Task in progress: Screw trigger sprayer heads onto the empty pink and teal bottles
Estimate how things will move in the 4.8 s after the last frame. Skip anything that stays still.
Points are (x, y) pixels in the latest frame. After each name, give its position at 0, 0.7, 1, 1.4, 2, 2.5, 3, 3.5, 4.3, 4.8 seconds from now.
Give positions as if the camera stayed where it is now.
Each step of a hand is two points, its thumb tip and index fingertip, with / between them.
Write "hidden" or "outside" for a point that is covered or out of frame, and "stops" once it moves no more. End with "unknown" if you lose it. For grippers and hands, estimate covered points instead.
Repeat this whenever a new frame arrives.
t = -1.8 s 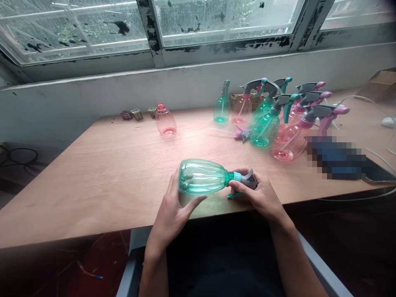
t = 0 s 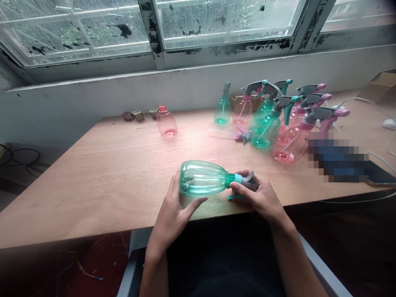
left hand: (204, 195)/(193, 174) (204, 194)/(190, 167) (204, 195)/(190, 167) (204, 195)/(189, 166) (203, 195)/(188, 165) (204, 195)/(191, 169) (205, 194)/(190, 166) (204, 194)/(191, 166) stops

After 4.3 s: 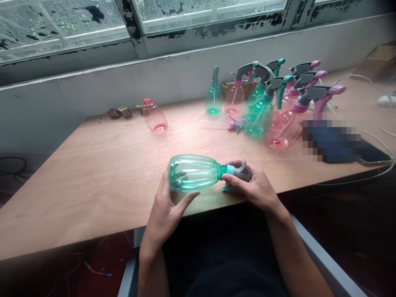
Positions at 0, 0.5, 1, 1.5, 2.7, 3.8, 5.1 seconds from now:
left hand: (195, 191)/(183, 167) (194, 191)/(181, 165) (194, 191)/(178, 162) (197, 192)/(173, 159) (190, 189)/(178, 163) stops

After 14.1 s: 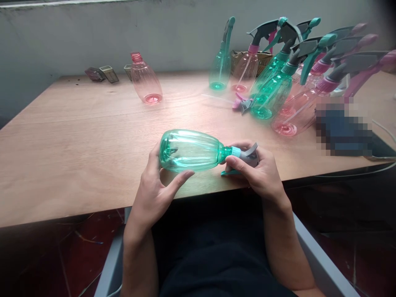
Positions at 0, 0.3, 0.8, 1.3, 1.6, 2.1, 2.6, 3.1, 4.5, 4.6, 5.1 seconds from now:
left hand: (191, 171)/(176, 148) (190, 172)/(175, 147) (191, 171)/(174, 143) (191, 171)/(172, 140) (189, 172)/(174, 145) (189, 171)/(175, 146) (189, 172)/(174, 145) (189, 171)/(174, 147) (191, 171)/(171, 138) (191, 171)/(172, 140) (191, 171)/(176, 145)

